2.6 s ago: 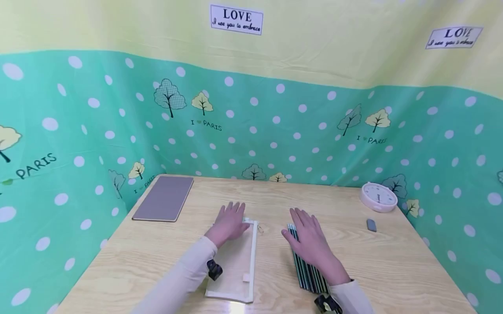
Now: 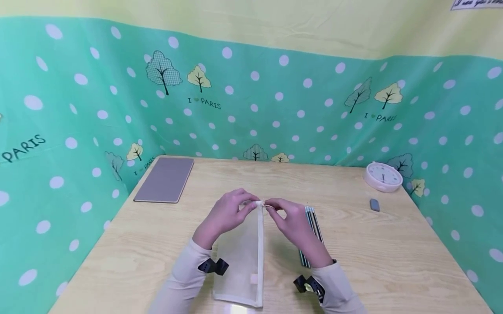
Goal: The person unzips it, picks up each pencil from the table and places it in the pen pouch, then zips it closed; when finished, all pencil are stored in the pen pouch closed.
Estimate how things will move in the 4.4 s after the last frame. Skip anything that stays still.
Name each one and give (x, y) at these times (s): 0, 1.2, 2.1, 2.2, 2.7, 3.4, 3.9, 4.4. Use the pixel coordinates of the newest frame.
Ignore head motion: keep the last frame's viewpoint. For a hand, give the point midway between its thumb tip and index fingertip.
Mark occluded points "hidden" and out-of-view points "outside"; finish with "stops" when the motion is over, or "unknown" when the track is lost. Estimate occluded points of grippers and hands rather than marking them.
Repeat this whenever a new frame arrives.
translucent white zippered pen pouch: (242, 257) (242, 224) (231, 219) (233, 220) (238, 214) (252, 217) (257, 211) (258, 205)
left hand: (255, 205) (217, 177) (202, 170) (203, 170) (206, 171) (222, 176) (236, 176) (252, 193)
right hand: (264, 207) (260, 221) (263, 239) (265, 241) (267, 240) (267, 226) (271, 221) (264, 221)

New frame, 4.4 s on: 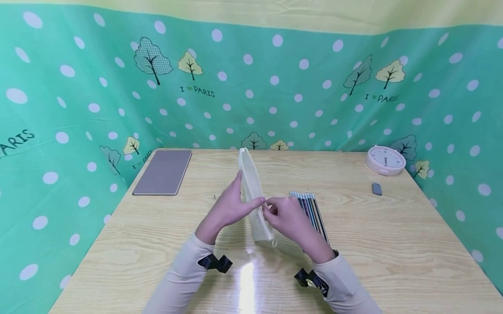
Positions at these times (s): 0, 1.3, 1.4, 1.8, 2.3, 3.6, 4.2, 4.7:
translucent white zippered pen pouch: (255, 195) (243, 207) (243, 208) (243, 209) (244, 211) (246, 210) stops
dark blue pencil: hidden (323, 226) (323, 226) (324, 224) (324, 223) (297, 193) (279, 190) (265, 196)
left hand: (248, 183) (238, 196) (238, 197) (239, 195) (241, 197) stops
right hand: (261, 211) (315, 201) (315, 204) (315, 207) (316, 204) (309, 164) (295, 164) (281, 170)

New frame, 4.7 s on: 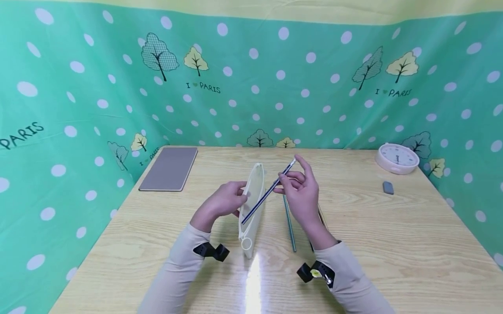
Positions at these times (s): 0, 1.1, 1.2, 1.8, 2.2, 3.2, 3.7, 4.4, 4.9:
dark blue pencil: (269, 192) (265, 198) (265, 198) (259, 203) stops
yellow pencil: (326, 224) (326, 224) (326, 224) (326, 224) (326, 224) (326, 224) (326, 222) (322, 207) (322, 186)
right hand: (285, 166) (266, 180) (266, 180) (265, 183) (266, 185) (310, 194) (315, 199) (323, 180) (336, 160)

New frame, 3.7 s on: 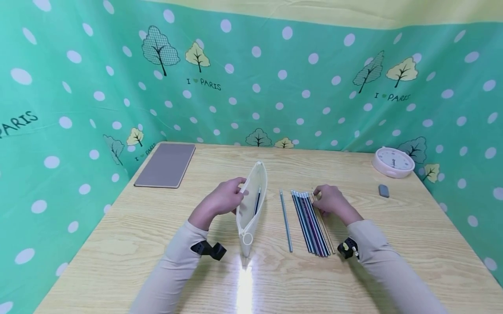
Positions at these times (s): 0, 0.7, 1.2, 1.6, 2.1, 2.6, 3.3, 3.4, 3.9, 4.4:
yellow pencil: (324, 223) (320, 208) (321, 187) (317, 178) (296, 184) (280, 189) (271, 194) stops
right hand: (313, 200) (321, 181) (335, 161) (334, 156) (314, 158) (299, 165) (287, 168) (284, 170) (272, 177) (271, 178)

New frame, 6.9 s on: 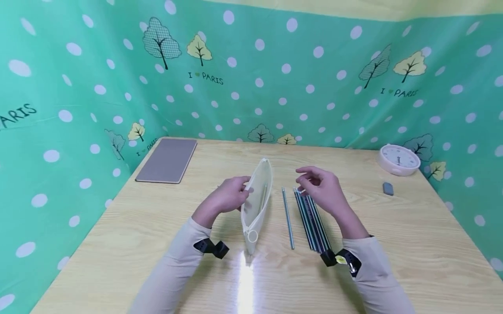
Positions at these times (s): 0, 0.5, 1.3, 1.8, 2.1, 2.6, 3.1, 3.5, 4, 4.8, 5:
black pencil: hidden (322, 224) (322, 224) (325, 204) (316, 190) (310, 175) (303, 171) (294, 177) (282, 186) (274, 191) (274, 192)
right hand: (297, 176) (311, 197) (312, 193) (322, 176) (327, 163) (331, 150) (328, 148) (315, 152) (299, 158) (282, 166) (280, 168)

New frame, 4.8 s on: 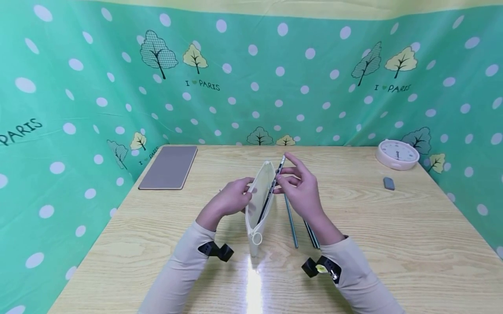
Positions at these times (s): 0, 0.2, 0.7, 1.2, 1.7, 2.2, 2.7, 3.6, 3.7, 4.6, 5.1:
black pencil: (272, 190) (271, 191) (269, 192) (268, 193) (268, 194) (268, 194) (267, 194) (263, 202) stops
right hand: (278, 165) (276, 167) (271, 172) (270, 174) (269, 174) (271, 174) (271, 175) (307, 176) (308, 182) (309, 196) (314, 185)

